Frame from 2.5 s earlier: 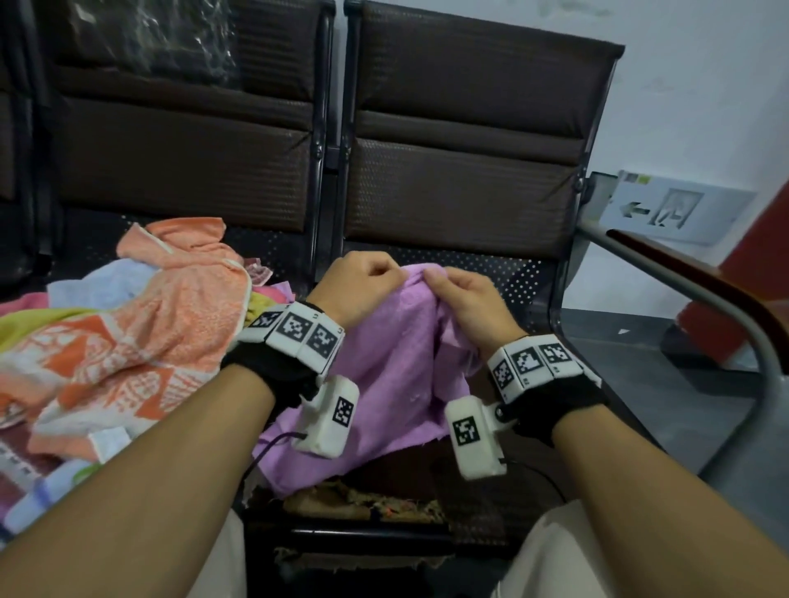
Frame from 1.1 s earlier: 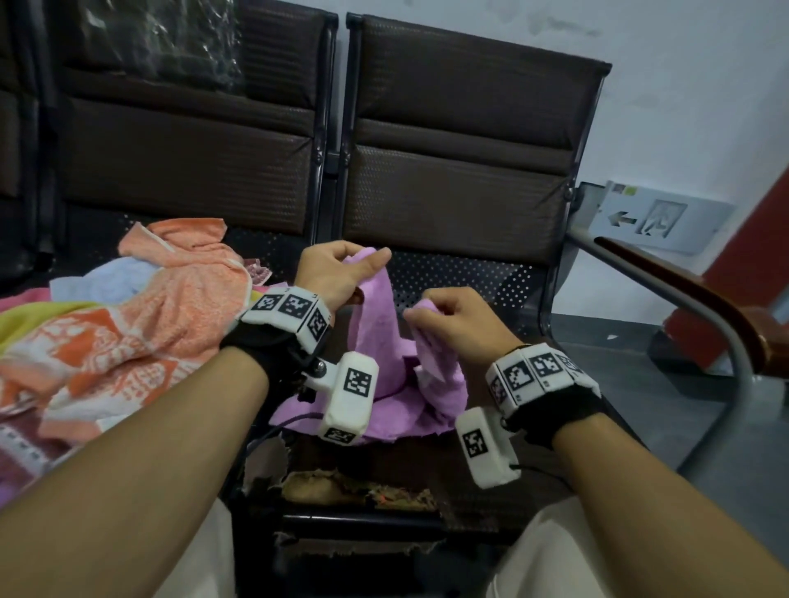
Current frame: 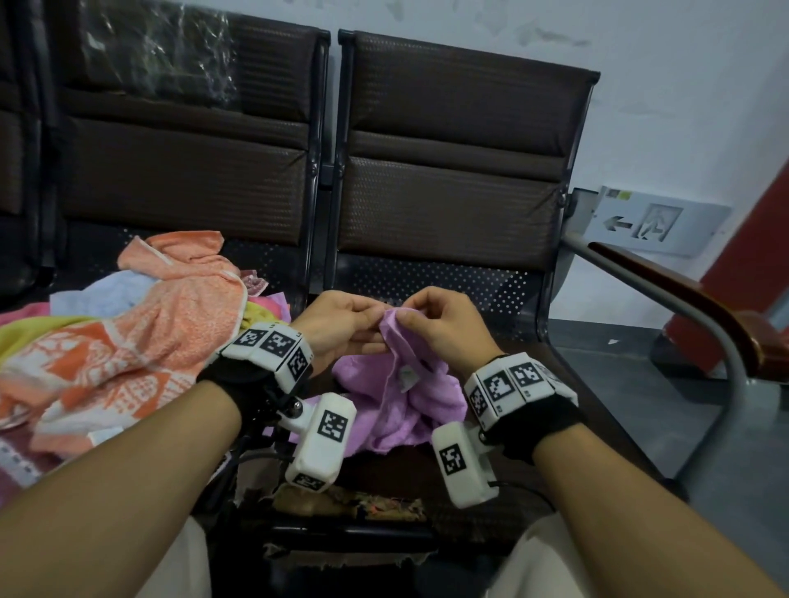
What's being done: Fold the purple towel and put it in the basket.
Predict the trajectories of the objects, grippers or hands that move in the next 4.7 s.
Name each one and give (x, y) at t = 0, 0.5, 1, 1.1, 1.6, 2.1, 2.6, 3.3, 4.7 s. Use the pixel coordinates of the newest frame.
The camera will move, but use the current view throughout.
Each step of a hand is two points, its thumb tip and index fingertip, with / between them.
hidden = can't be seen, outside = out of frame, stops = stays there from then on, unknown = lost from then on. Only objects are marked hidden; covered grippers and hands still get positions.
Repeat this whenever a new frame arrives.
purple towel: (392, 395) (390, 397) (389, 397) (384, 397) (369, 374) (362, 380) (365, 383) (355, 408) (374, 381)
left hand: (383, 312)/(400, 316) (408, 320)/(407, 320) (380, 314)/(387, 321) (371, 313)/(370, 321) (318, 268)/(324, 282) (265, 264)/(278, 284) (256, 283)/(269, 290) (284, 308)/(303, 320) (256, 288)/(271, 284)
right hand: (396, 312)/(400, 315) (399, 309)/(405, 315) (390, 316)/(401, 320) (395, 321)/(407, 327) (400, 375)/(425, 378) (450, 387)/(460, 391) (466, 380)/(494, 394) (418, 427)/(437, 412) (510, 373)/(488, 383)

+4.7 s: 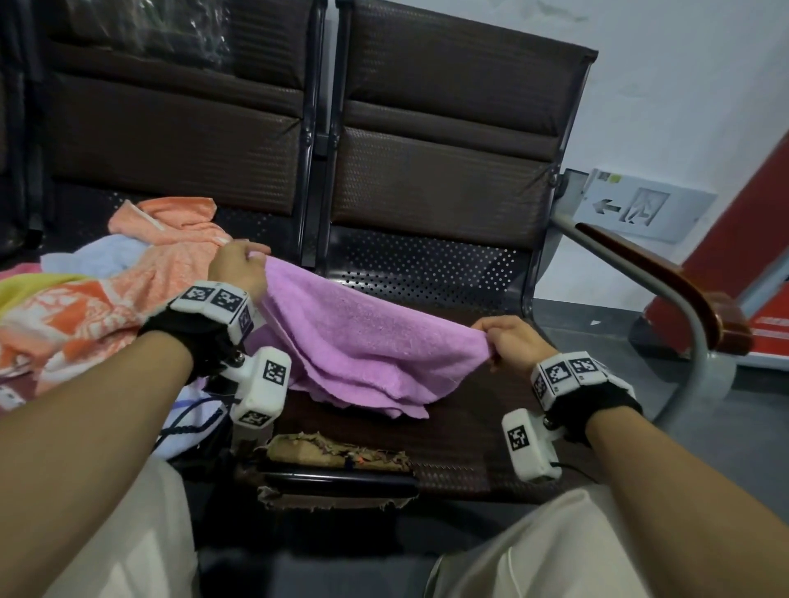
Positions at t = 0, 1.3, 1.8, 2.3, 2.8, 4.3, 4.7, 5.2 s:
purple towel: (364, 345) (406, 319) (427, 299) (410, 317) (390, 332) (372, 376) (376, 374) (365, 369)
left hand: (251, 252)/(266, 250) (336, 191)/(348, 193) (320, 164)/(335, 167) (260, 71)/(278, 73) (289, 195)/(300, 190) (367, 281)/(378, 280) (358, 285)/(373, 281) (317, 251)/(333, 262)
right hand: (492, 341)/(471, 349) (500, 251)/(494, 254) (561, 209)/(541, 232) (625, 129)/(627, 170) (496, 251)/(492, 264) (371, 290)/(379, 292) (374, 296)/(389, 312) (395, 310)/(392, 305)

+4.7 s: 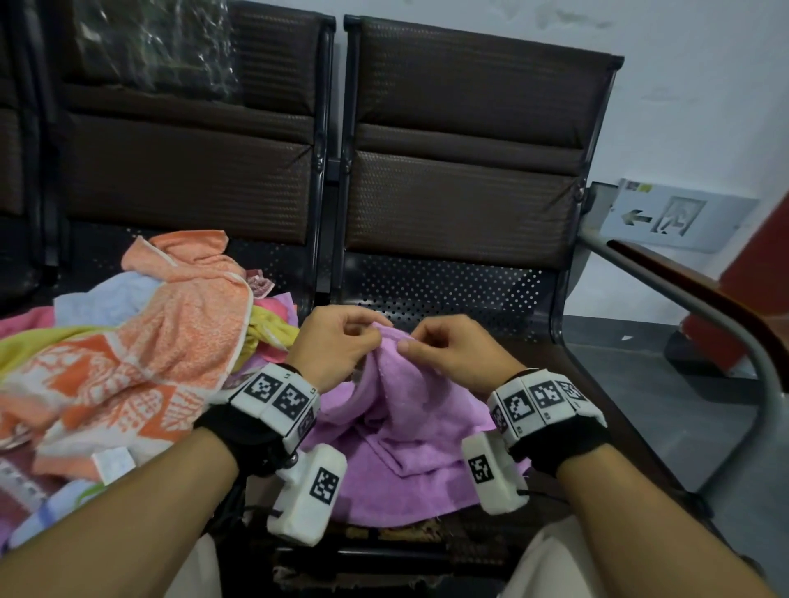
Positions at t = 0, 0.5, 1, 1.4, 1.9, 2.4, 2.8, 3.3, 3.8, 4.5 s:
purple towel: (401, 434) (388, 428) (401, 412) (406, 357) (443, 255) (442, 469) (436, 416) (429, 430) (429, 434) (416, 434)
left hand: (377, 331)/(393, 328) (332, 297)/(350, 309) (376, 298)/(369, 297) (358, 180)/(345, 187) (380, 196)/(390, 201) (402, 428)/(398, 431) (403, 351)/(399, 347) (407, 426)/(409, 409) (390, 444)/(391, 441) (369, 418)/(375, 411)
right hand: (396, 345)/(412, 361) (419, 358)/(416, 352) (464, 291)/(463, 298) (478, 183)/(482, 175) (511, 227)/(500, 217) (508, 426)/(498, 433) (481, 359)/(478, 366) (474, 489)/(448, 450) (472, 500)/(460, 451) (448, 407)/(474, 413)

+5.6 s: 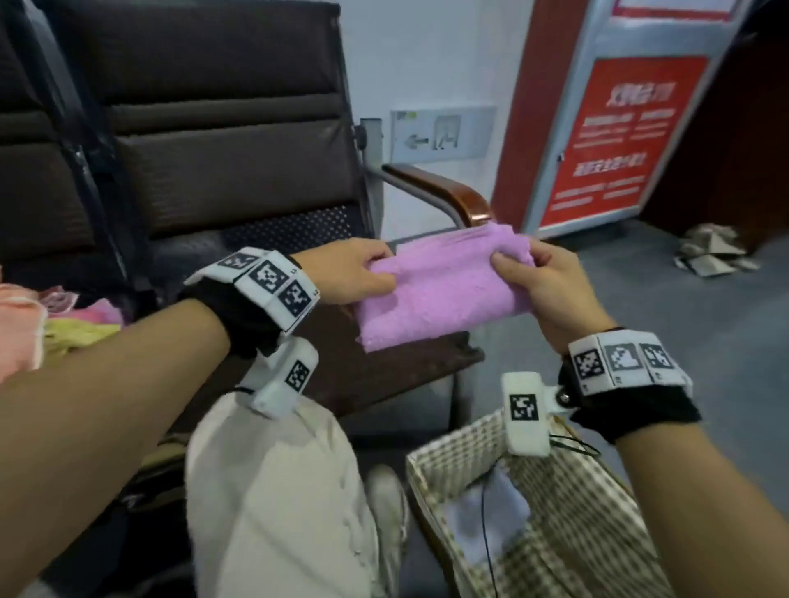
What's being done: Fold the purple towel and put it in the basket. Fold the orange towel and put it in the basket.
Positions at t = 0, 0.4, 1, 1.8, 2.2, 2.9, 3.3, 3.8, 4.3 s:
purple towel: (444, 286) (538, 468) (523, 571) hidden hidden hidden hidden hidden hidden
orange patterned towel: (18, 327) (18, 327) (18, 327) (18, 327) (18, 327) outside (48, 356) (96, 337) (161, 308)
left hand: (395, 282)/(399, 273) (492, 463)/(491, 441) (492, 510)/(483, 522) (203, 260)/(210, 255) outside outside (138, 327)/(144, 322) (88, 287)/(95, 270) (141, 224)/(149, 254)
right hand: (490, 262)/(486, 252) (584, 468)/(580, 444) (549, 523)/(547, 527) (260, 283)/(255, 286) (8, 359)/(12, 363) (24, 361)/(36, 363) (151, 261)/(132, 267) (171, 243)/(164, 254) (241, 203)/(238, 206)

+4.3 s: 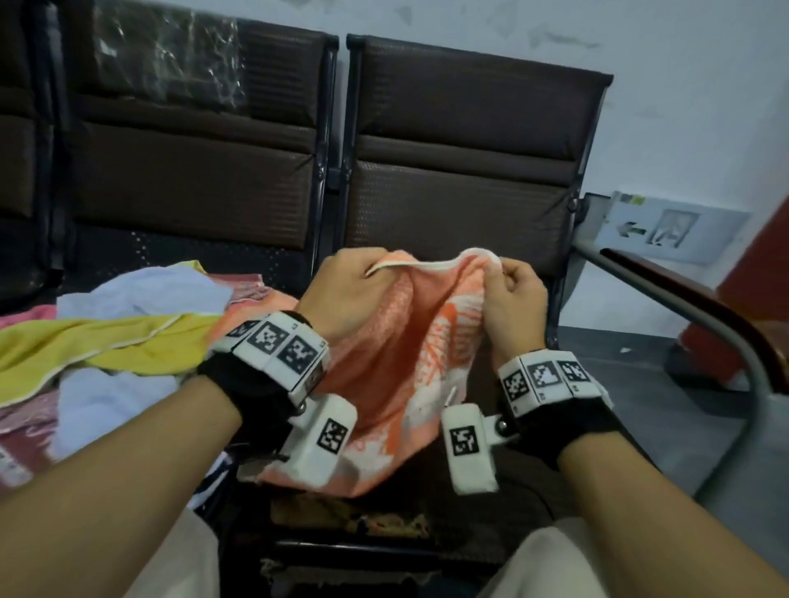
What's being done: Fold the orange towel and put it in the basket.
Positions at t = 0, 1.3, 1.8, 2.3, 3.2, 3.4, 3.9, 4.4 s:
orange patterned towel: (401, 364) (378, 426) (401, 383) (394, 410) (376, 420) (373, 422) (354, 395) (346, 409)
left hand: (404, 257)/(390, 289) (387, 334)/(375, 352) (356, 346)/(331, 360) (383, 305)/(376, 321) (365, 311)/(379, 324) (382, 324)/(391, 329) (304, 288)/(319, 296) (270, 285)/(275, 306)
right hand: (493, 260)/(487, 262) (396, 350)/(403, 368) (493, 278)/(483, 301) (431, 353)/(424, 327) (375, 323)/(379, 329) (376, 320)/(384, 326) (381, 351)/(413, 364) (465, 417)/(472, 420)

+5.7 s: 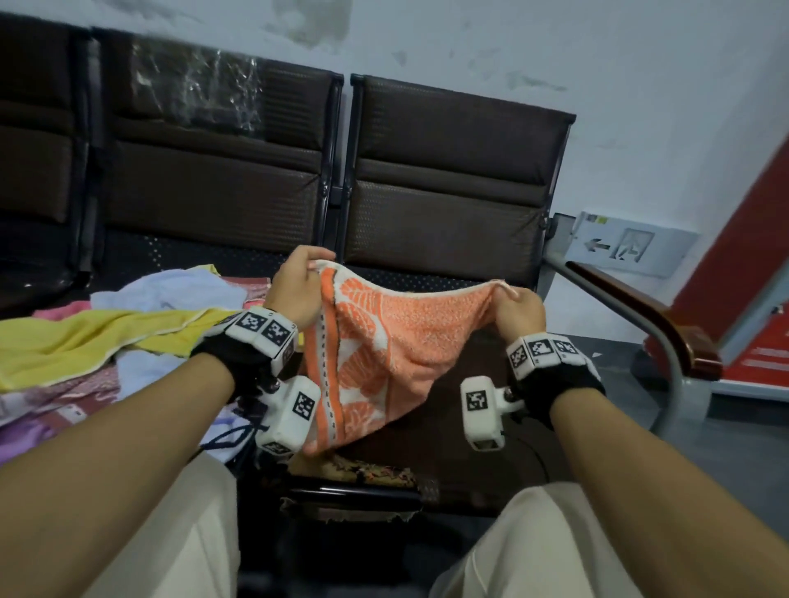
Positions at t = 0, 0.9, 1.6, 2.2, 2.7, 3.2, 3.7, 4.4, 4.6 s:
orange patterned towel: (392, 345) (405, 361) (392, 385) (391, 387) (385, 389) (369, 384) (382, 389) (400, 317) (401, 301)
left hand: (316, 267)/(332, 254) (306, 280)/(314, 269) (347, 307)/(363, 305) (379, 325)/(388, 323) (375, 329)/(384, 328) (333, 308)/(343, 315) (375, 324)/(372, 318) (352, 192)/(348, 200) (352, 173)/(349, 185)
right hand: (497, 290)/(488, 308) (512, 312)/(508, 316) (417, 336)/(405, 330) (380, 330)/(385, 332) (374, 332)/(390, 332) (394, 353)/(388, 335) (411, 360)/(423, 352) (445, 191)/(449, 202) (444, 174)/(448, 185)

